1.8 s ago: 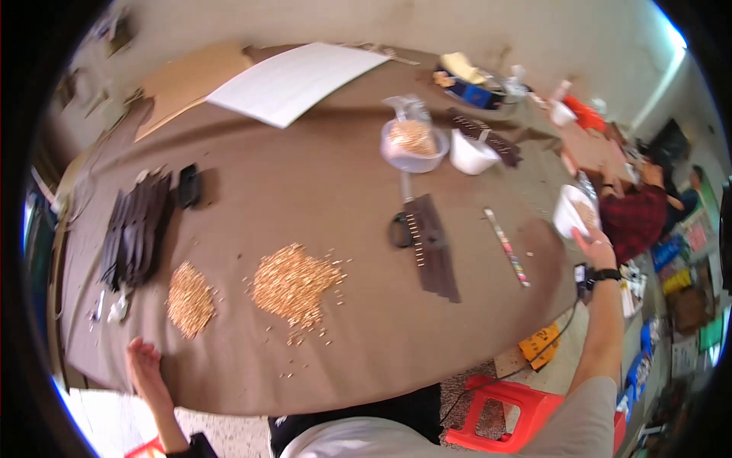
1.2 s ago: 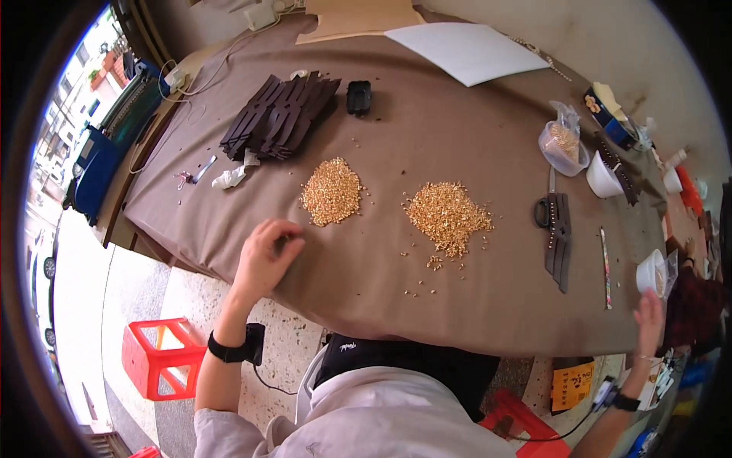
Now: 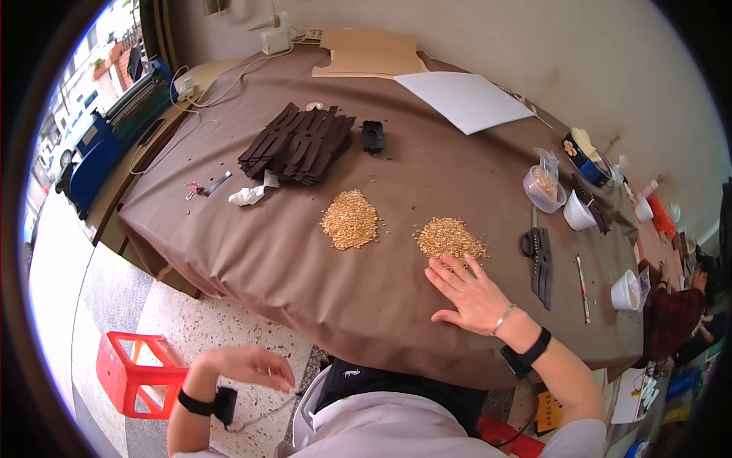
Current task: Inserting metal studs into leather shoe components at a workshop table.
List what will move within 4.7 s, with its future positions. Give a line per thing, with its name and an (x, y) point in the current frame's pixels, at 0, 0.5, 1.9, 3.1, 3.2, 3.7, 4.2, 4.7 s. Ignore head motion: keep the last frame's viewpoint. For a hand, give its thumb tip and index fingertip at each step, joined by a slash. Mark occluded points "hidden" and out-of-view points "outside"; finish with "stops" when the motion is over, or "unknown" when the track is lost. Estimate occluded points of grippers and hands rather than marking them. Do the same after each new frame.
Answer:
left hand: (287, 385)/(293, 382) (320, 360)/(323, 376) (294, 346)/(304, 351) (258, 349)/(263, 350) (244, 333)/(250, 333) (251, 73)/(279, 73) (297, 109)/(314, 105) (295, 82)/(316, 73)
right hand: (435, 318)/(431, 274) (544, 328)/(556, 305) (469, 395)/(474, 389) (452, 398)/(457, 390) (469, 404)/(473, 396) (551, 238)/(546, 230) (520, 196)/(513, 190) (387, 240)/(385, 211)

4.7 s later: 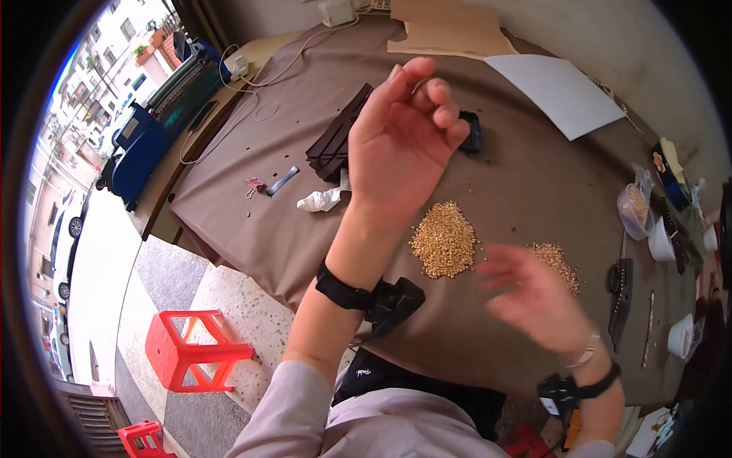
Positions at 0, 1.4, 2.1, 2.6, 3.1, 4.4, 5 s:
left hand: (390, 76)/(424, 66) (498, 131)/(502, 122) (446, 159)/(447, 159) (479, 211)/(474, 207) (470, 200)/(464, 197) (447, 193)/(446, 192) (447, 172)/(444, 166)
right hand: (498, 298)/(497, 252) (550, 254)/(542, 230) (590, 254)/(593, 251) (578, 257)/(581, 255) (572, 254)/(573, 253) (564, 252)/(563, 251) (553, 275)/(556, 269)

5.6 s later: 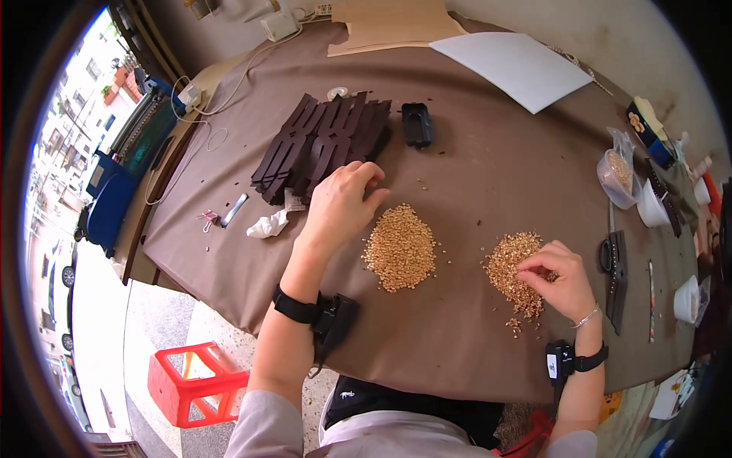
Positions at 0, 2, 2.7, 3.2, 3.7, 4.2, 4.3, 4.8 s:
studded brown leather piece: (616, 281) (616, 281) (616, 281) (616, 281) (616, 281) (616, 281) (616, 274) (640, 289)
plain slotted brown leather piece: hidden (368, 128) (433, 238) (466, 299) (440, 302) (359, 235) (343, 188) (355, 176)
left hand: (381, 192)/(375, 179) (320, 165)/(326, 159) (376, 268)/(384, 258) (429, 336)/(431, 314) (420, 348)/(422, 338) (342, 261)/(346, 255) (310, 208)/(318, 187) (400, 324)/(412, 302)
right hand: (527, 270)/(529, 263) (518, 346)/(520, 340) (466, 294)/(458, 283) (457, 323)/(449, 304) (441, 339)/(438, 325) (593, 275)/(598, 270) (614, 271)/(626, 267) (640, 271)/(643, 264)

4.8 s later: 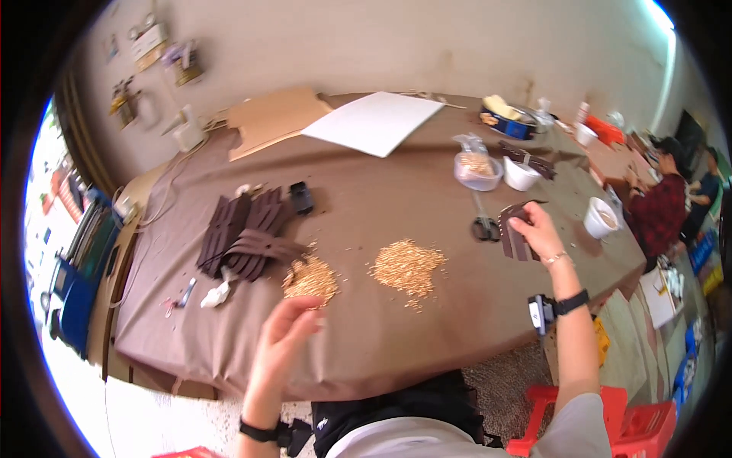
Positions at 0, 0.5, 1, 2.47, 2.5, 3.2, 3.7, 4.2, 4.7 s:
studded brown leather piece: (518, 232) (350, 323) (343, 310) (323, 312) (322, 313) (309, 309) (310, 309) (337, 311) (354, 319)
left hand: (313, 315)/(318, 301) (355, 321)/(362, 311) (336, 316)/(338, 308) (314, 313)/(340, 303) (317, 313)/(341, 303) (322, 317)/(335, 300) (340, 322)/(350, 293) (357, 333)/(374, 310) (336, 308)/(333, 291)
right hand: (512, 221)/(514, 215) (380, 320)/(371, 304) (425, 239)/(417, 240) (417, 306)/(415, 304) (417, 306)/(415, 304) (414, 295)/(416, 291) (376, 302)/(378, 293) (393, 293)/(392, 291) (382, 307)/(384, 301)

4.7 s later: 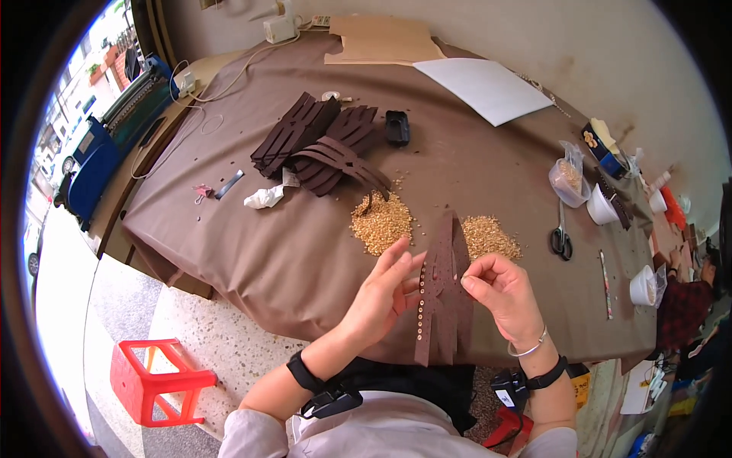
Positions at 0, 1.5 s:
studded brown leather piece: (441, 286) (458, 249)
small gold metal stud: (462, 278) (462, 223)
left hand: (410, 262)/(406, 240) (454, 230)/(456, 221)
right hand: (467, 282)/(470, 277) (469, 224)/(472, 219)

